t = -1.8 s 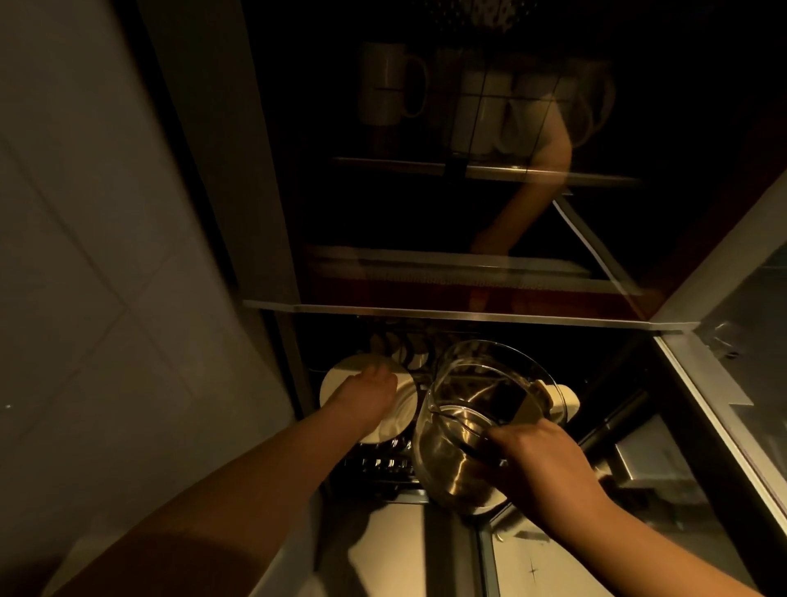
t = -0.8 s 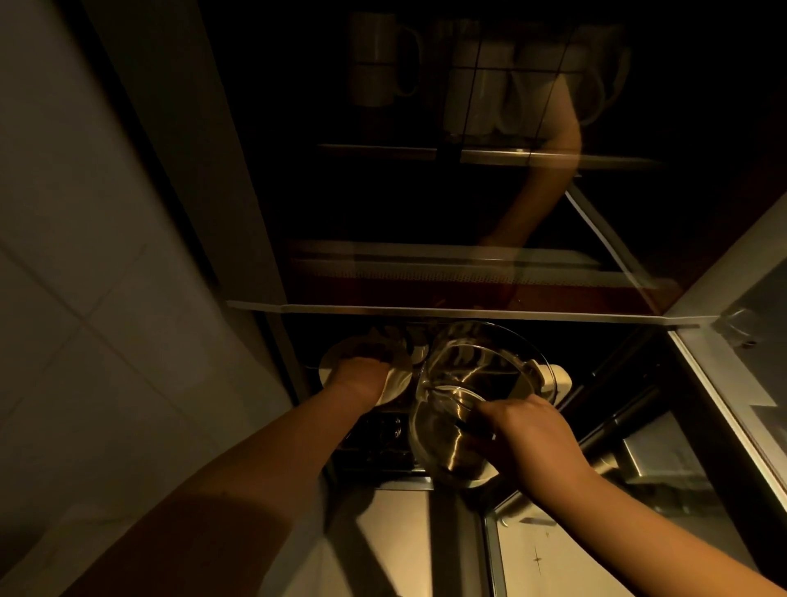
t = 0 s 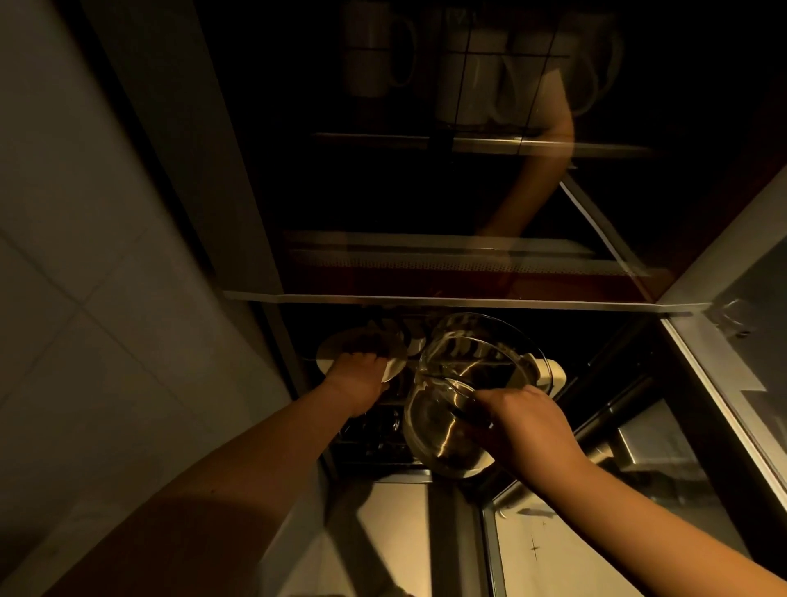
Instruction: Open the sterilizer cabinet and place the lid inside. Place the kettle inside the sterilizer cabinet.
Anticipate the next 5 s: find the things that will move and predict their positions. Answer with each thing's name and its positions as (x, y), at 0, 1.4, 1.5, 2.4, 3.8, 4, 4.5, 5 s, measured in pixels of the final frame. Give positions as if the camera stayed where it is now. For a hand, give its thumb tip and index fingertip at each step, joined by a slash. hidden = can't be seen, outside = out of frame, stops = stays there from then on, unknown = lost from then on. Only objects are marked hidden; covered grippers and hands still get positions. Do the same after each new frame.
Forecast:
round white kettle lid: (362, 354) (368, 331) stops
glass kettle with white handle: (472, 394) (473, 401) (475, 402) (468, 398) (509, 409) (508, 434) (520, 479) (532, 498)
left hand: (386, 378)/(382, 358) (376, 409)/(377, 356) (376, 409)/(378, 356) (369, 394)/(376, 349) (514, 436)/(508, 420) (516, 461)/(504, 446) (570, 475)/(519, 457) (576, 431)/(514, 442)
right hand: (457, 420)/(454, 404) (457, 428)/(454, 411) (457, 429)/(454, 412) (452, 423)/(449, 404) (511, 455)/(519, 431) (538, 471)/(548, 451) (541, 490)/(553, 459) (591, 471)/(593, 445)

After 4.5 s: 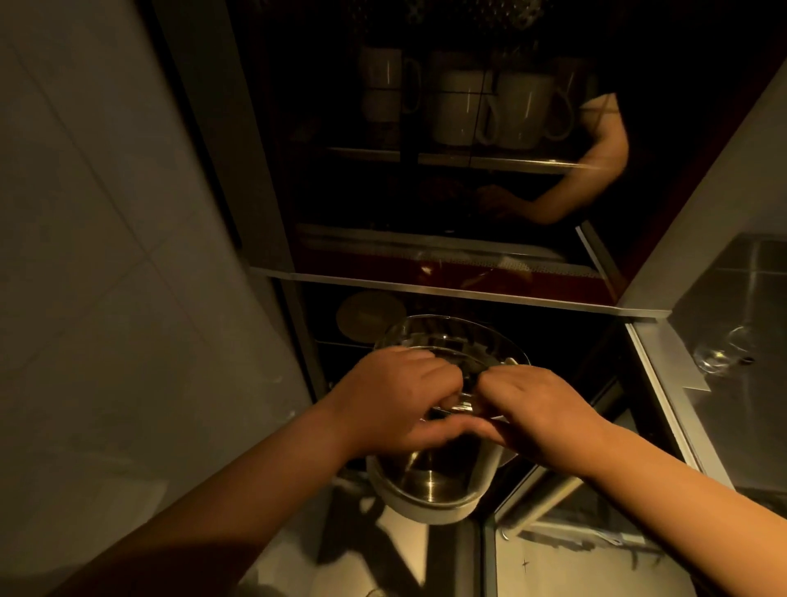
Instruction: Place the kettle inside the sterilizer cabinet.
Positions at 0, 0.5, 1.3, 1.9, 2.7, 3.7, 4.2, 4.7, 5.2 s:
glass kettle with white handle: (443, 416) (439, 420) (446, 427) (435, 424) (441, 437) (450, 385) (452, 412) (445, 411) (453, 393)
left hand: (478, 412)/(445, 399) (476, 370)/(436, 382) (476, 304)/(435, 346) (448, 282)/(425, 325) (468, 349)/(472, 308) (457, 445)/(461, 382) (452, 431)/(471, 384) (441, 425)/(486, 388) (460, 399)/(501, 378)
right hand: (456, 424)/(476, 407) (502, 417)/(493, 387) (543, 475)/(534, 460) (545, 457)/(526, 451) (524, 487)/(522, 477) (503, 439)/(495, 398) (503, 437)/(487, 387) (474, 454)/(482, 397) (487, 434)/(479, 409)

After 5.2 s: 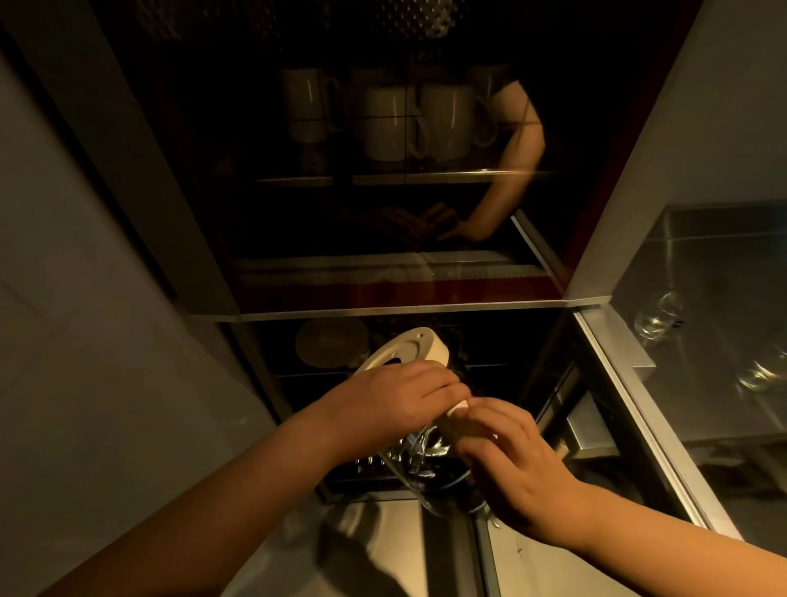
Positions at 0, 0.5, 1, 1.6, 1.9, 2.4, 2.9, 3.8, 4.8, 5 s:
glass kettle with white handle: (425, 416) (424, 397) (434, 381) (437, 371) (435, 371) (446, 369) (445, 359) (430, 344) stops
left hand: (433, 421)/(470, 393) (447, 406)/(479, 396) (459, 389)/(494, 382) (453, 373)/(488, 369) (448, 375)/(483, 371) (472, 385)/(501, 384) (455, 366)/(489, 363) (443, 398)/(446, 346) (442, 395)/(444, 331) (450, 380)/(444, 324)
right hand: (465, 452)/(453, 429) (446, 439)/(449, 430) (453, 414)/(457, 409) (450, 400)/(451, 395) (448, 398)/(450, 392) (458, 410)/(459, 405) (462, 396)/(464, 381) (433, 392)/(447, 353) (440, 383)/(458, 344) (439, 377)/(459, 341)

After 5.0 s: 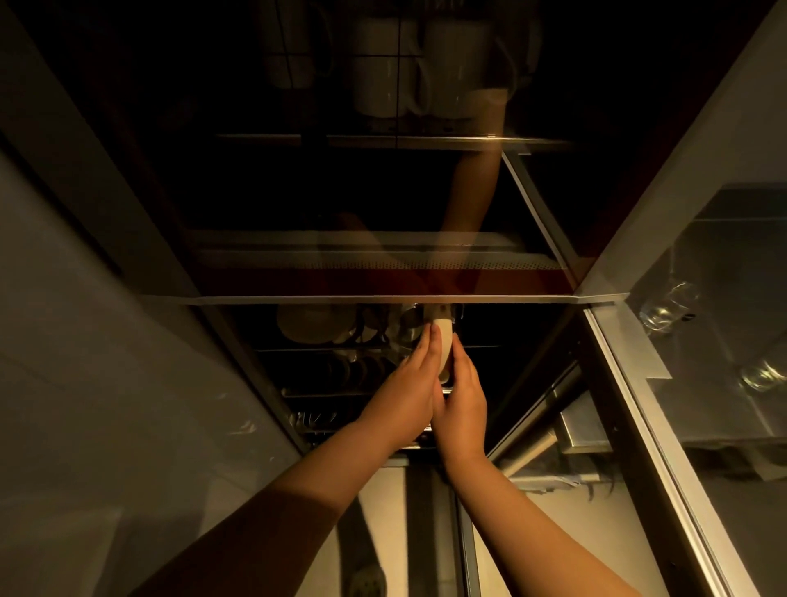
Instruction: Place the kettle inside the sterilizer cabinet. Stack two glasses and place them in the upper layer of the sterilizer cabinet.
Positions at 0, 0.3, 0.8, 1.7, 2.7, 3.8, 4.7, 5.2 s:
glass kettle with white handle: (422, 330) (421, 329) (420, 327) (423, 326) (444, 327) hidden hidden hidden
left hand: (440, 377)/(437, 317) (443, 364)/(442, 311) (419, 386)/(437, 328) (431, 392)/(441, 339) (428, 384)/(454, 341) (483, 359)/(497, 308) (709, 366)/(715, 325) (721, 326)/(729, 280)
right hand: (428, 372)/(453, 333) (432, 363)/(454, 325) (434, 391)/(450, 337) (439, 387)/(446, 339) (462, 395)/(456, 342) (499, 370)/(500, 315) (730, 381)/(739, 344) outside

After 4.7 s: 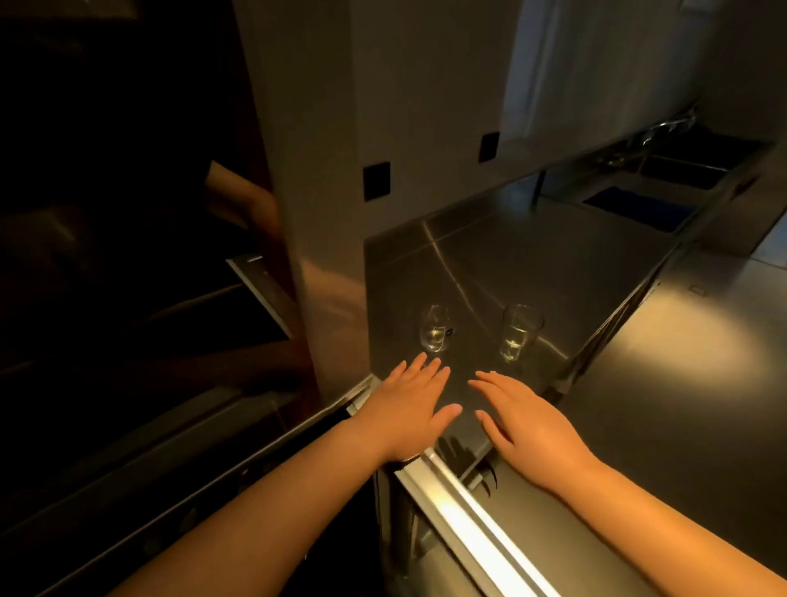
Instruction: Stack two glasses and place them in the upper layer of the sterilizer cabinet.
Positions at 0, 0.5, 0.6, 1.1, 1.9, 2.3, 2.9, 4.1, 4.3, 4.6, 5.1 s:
clear drinking glass with dark sticker: (435, 329) (435, 329) (435, 329) (439, 328) (483, 340) (485, 348) (484, 354) (485, 354) (484, 354) (486, 352) (498, 319)
clear drinking glass: (519, 332) (519, 332) (519, 332) (520, 340) (522, 311) (505, 319) (492, 336) (492, 341) (491, 340) (494, 339) (509, 302)
left hand: (456, 401)/(447, 358) (463, 339)/(450, 301) (462, 337)/(449, 300) (449, 334)/(431, 303) (489, 344)/(475, 310) (491, 350)/(469, 311) (485, 352)/(461, 316) (467, 351)/(460, 321) (465, 351)/(459, 321) (468, 354)/(463, 324) (476, 315)/(487, 308)
right hand: (472, 408)/(465, 370) (516, 338)/(517, 315) (519, 336)/(520, 315) (514, 342)/(515, 333) (525, 318)/(525, 315) (510, 328)/(508, 323) (498, 343)/(497, 340) (468, 346)/(500, 318) (468, 346)/(496, 320) (470, 344)/(497, 319) (485, 313)/(512, 282)

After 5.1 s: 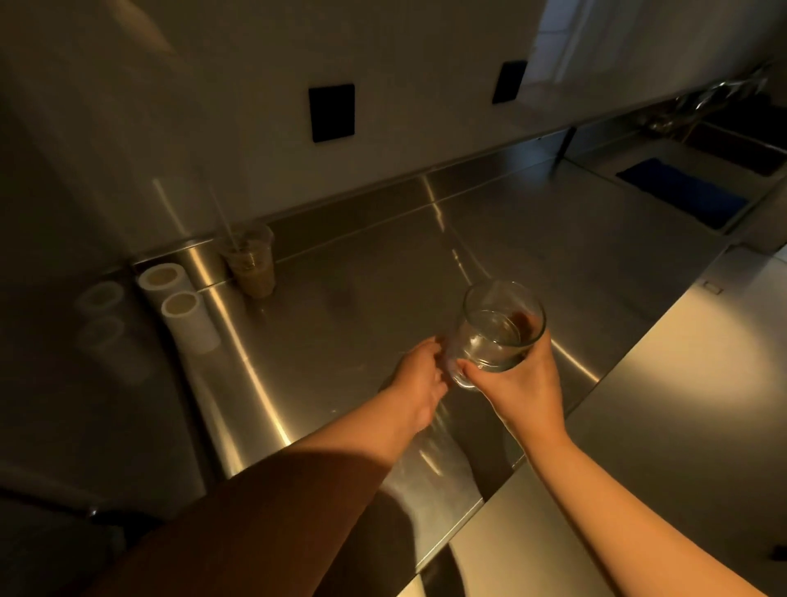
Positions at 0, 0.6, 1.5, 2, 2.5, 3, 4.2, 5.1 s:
clear drinking glass with dark sticker: (477, 357) (489, 392) hidden hidden hidden hidden hidden hidden
clear drinking glass: (498, 324) (536, 310) hidden hidden hidden hidden hidden hidden
left hand: (443, 349)/(461, 343) (458, 328)/(528, 332) unknown
right hand: (454, 361)/(506, 313) (454, 405)/(518, 268) unknown

